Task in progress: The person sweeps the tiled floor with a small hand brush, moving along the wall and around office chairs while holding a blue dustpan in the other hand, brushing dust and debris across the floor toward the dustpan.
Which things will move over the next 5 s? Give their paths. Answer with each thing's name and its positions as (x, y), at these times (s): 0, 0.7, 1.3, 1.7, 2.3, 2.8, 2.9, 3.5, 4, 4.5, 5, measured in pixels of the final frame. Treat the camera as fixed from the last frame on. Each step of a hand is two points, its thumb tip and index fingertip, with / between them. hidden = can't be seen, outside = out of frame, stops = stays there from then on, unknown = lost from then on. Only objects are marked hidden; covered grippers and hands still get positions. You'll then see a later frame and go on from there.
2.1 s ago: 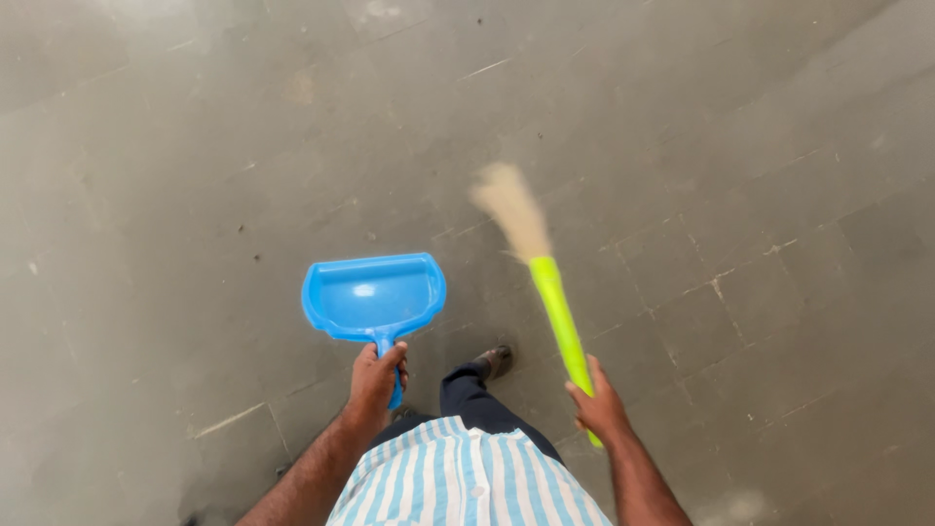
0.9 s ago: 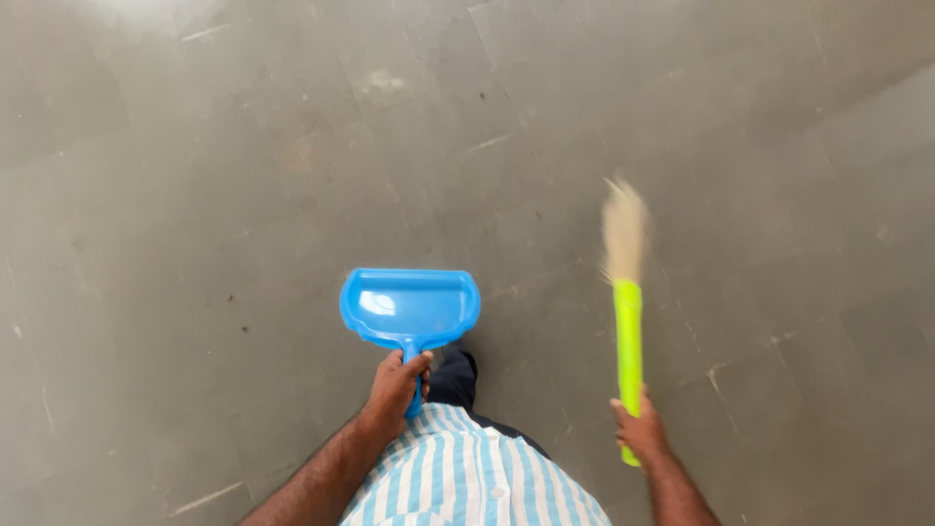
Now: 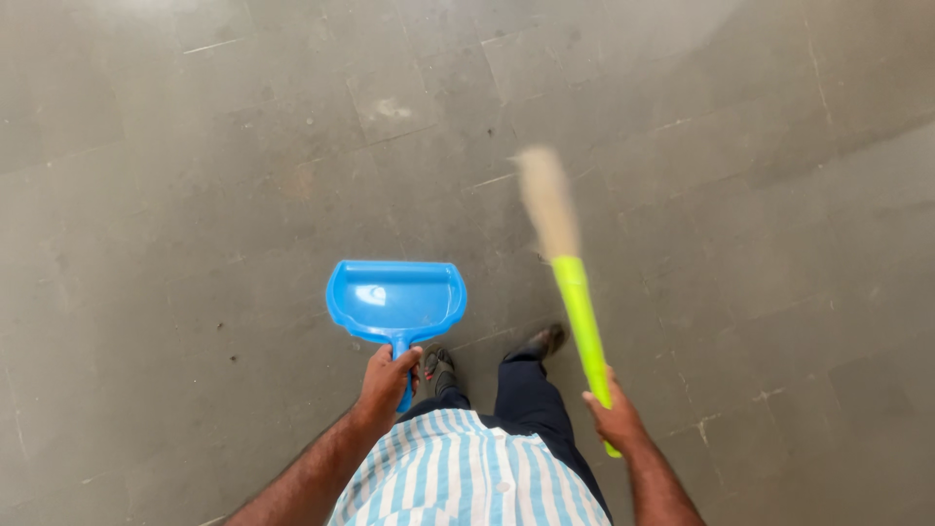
blue plastic dustpan: (397, 305) (425, 270) (432, 278) (454, 240) (427, 138) (385, 106) (383, 101) (382, 123) (392, 88) (393, 98) (466, 10)
grass hand broom with lime green handle: (573, 286) (497, 268) (624, 261) (502, 225) (648, 183) (464, 132) (504, 100) (537, 150) (525, 66) (611, 111) (567, 21)
left hand: (419, 349)/(415, 355) (457, 307)/(453, 313) (472, 304)/(472, 310) (494, 272)/(493, 278) (464, 171)/(464, 178) (425, 136)/(425, 143) (424, 131)/(425, 139) (422, 148)/(421, 157) (430, 116)/(429, 125) (438, 120)/(437, 128) (505, 38)/(504, 49)
right hand: (587, 394)/(610, 363) (565, 328)/(564, 289) (649, 304)/(650, 301) (565, 269)/(561, 238) (649, 223)/(654, 229) (552, 177)/(547, 153) (581, 166)/(584, 138) (579, 185)/(580, 188) (595, 139)/(603, 106) (635, 148)/(636, 150) (631, 80)/(636, 40)

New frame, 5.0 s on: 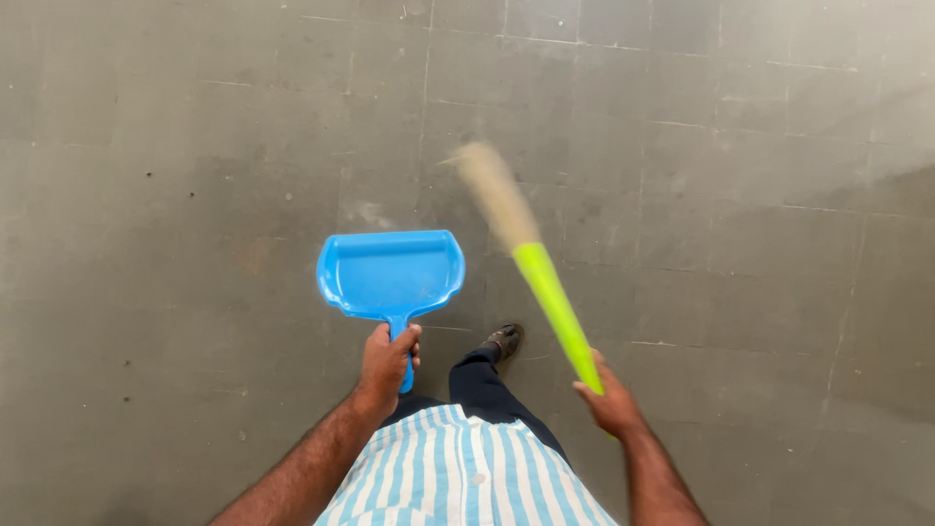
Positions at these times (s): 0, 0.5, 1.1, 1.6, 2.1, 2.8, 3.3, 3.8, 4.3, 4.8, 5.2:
blue plastic dustpan: (392, 279) (382, 303) (412, 260) (427, 156) (442, 101) (456, 110) (533, 96) (528, 114) (552, 88) (545, 11) outside
grass hand broom with lime green handle: (539, 272) (619, 322) (507, 203) (679, 278) (499, 176) (709, 230) (573, 101) (791, 145) (578, 88) (763, 56) (587, 52)
left hand: (417, 329)/(416, 334) (417, 345)/(417, 349) (443, 306)/(442, 310) (453, 206)/(451, 211) (464, 149)/(460, 155) (479, 154)/(475, 162) (560, 137)/(556, 147) (565, 149)/(562, 158) (587, 123)/(584, 133) (574, 46)/(569, 59) (544, 19)/(538, 30)
right hand: (572, 373)/(596, 334) (612, 373)/(620, 373) (557, 311)/(571, 273) (662, 316)/(664, 323) (548, 232)/(554, 205) (688, 265)/(690, 276) (643, 177)/(646, 153) (767, 189)/(772, 198) (629, 136)/(628, 118) (762, 120)/(763, 125) (638, 89)/(637, 93)

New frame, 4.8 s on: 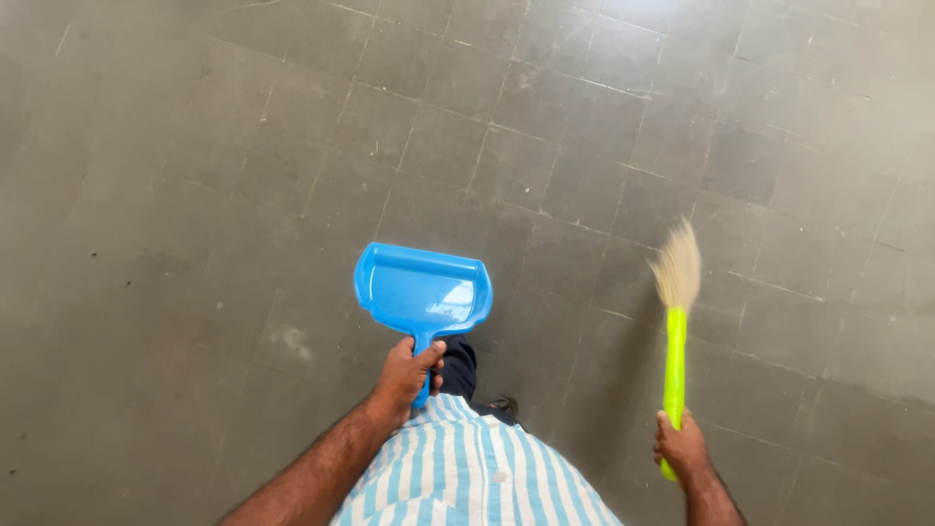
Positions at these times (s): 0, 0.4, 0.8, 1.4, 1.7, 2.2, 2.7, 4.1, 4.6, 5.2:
blue plastic dustpan: (422, 297) (400, 257) (437, 214) (476, 198) (548, 166) (561, 168) (634, 141) outside outside outside
grass hand broom with lime green handle: (676, 338) (495, 295) (599, 235) (596, 269) (597, 208) (806, 287) (653, 207) (849, 109) (857, 149) outside
left hand: (440, 344)/(436, 351) (423, 301)/(417, 308) (450, 261)/(445, 268) (497, 246)/(492, 251) (566, 218)/(559, 224) (582, 218)/(575, 223) (644, 195)/(636, 202) (726, 40)/(716, 47) (775, 34)/(763, 40) (854, 8)/(840, 17)
right hand: (658, 410)/(662, 410) (528, 359)/(536, 349) (608, 342)/(638, 319) (607, 330)/(612, 327) (644, 289)/(658, 251) (768, 311)/(769, 319) (674, 268)/(690, 238) (826, 193)/(851, 182) (845, 184)/(842, 191) outside

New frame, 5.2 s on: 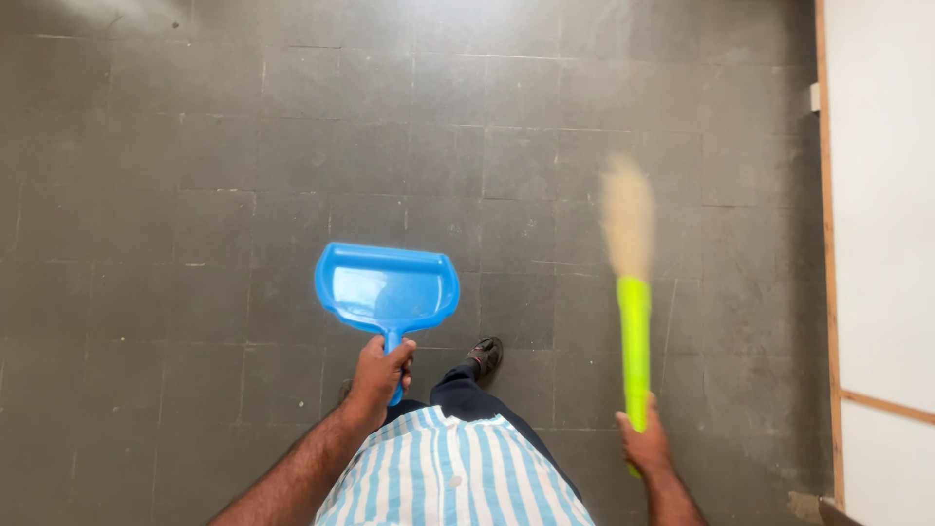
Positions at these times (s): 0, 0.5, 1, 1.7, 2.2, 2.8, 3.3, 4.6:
blue plastic dustpan: (387, 292) (398, 296) (393, 227) (325, 152) (326, 129) (387, 13) (373, 25) outside
grass hand broom with lime green handle: (634, 307) (536, 300) (561, 183) (420, 179) (574, 87) (488, 36) (655, 7) outside
left hand: (412, 343)/(408, 348) (427, 345)/(423, 352) (422, 270)/(418, 278) (361, 194)/(359, 202) (359, 158)/(356, 170) (420, 45)/(417, 58) (412, 51)/(412, 65) outside
right hand: (616, 401)/(644, 377) (554, 357)/(557, 345) (573, 274)/(591, 243) (456, 209)/(460, 181) (575, 168)/(588, 160) (550, 85)/(559, 61) (632, 29)/(640, 42) outside

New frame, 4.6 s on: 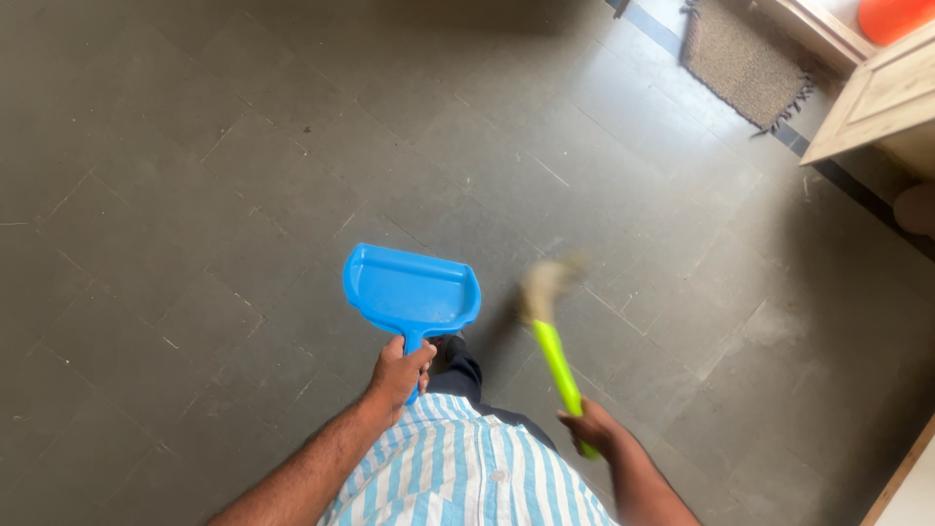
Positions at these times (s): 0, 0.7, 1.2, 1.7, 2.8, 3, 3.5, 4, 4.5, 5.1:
blue plastic dustpan: (412, 294) (428, 234) (511, 162) (560, 103) outside outside (553, 17) outside (620, 50) (698, 200)
grass hand broom with lime green handle: (551, 346) (677, 281) (640, 224) (768, 159) (683, 62) (705, 12) outside outside (655, 24) (666, 129)
left hand: (432, 346)/(428, 350) (451, 283)/(447, 288) (531, 209)/(524, 214) (588, 157)/(582, 166) (570, 30)/(564, 40) (570, 23)/(565, 34) (595, 41)/(588, 53) (670, 16)/(666, 29) (672, 56)/(669, 67) (744, 174)/(743, 181)
right hand: (555, 410)/(563, 409) (647, 370)/(655, 384) (655, 291)/(662, 287) (745, 166)/(746, 182) (703, 101)/(706, 107) (699, 69)/(707, 71) outside outside (708, 36)/(687, 28) (723, 85)/(680, 92)

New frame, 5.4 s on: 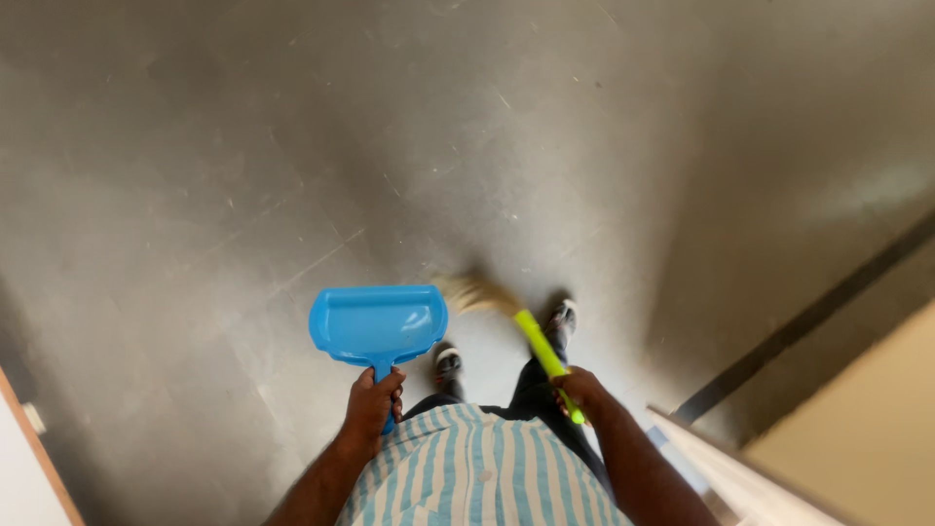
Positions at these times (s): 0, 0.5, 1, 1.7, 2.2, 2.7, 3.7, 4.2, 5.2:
blue plastic dustpan: (378, 327) (476, 281) (443, 286) (417, 214) (368, 198) (384, 152) (444, 61) (445, 5) outside
grass hand broom with lime green handle: (532, 332) (573, 242) (605, 217) (486, 220) (563, 109) (457, 136) (599, 56) outside outside
left hand: (401, 374)/(398, 378) (504, 324)/(500, 329) (491, 318)/(490, 323) (460, 232)/(460, 242) (414, 212)/(413, 220) (426, 167)/(427, 177) (487, 73)/(487, 86) (492, 29)/(491, 43) outside/(421, 8)
right hand: (542, 375)/(547, 371) (627, 317)/(629, 298) (623, 265)/(629, 271) (553, 255)/(556, 256) (591, 154)/(606, 155) (508, 145)/(504, 150) (644, 65)/(644, 78) outside/(679, 6) outside

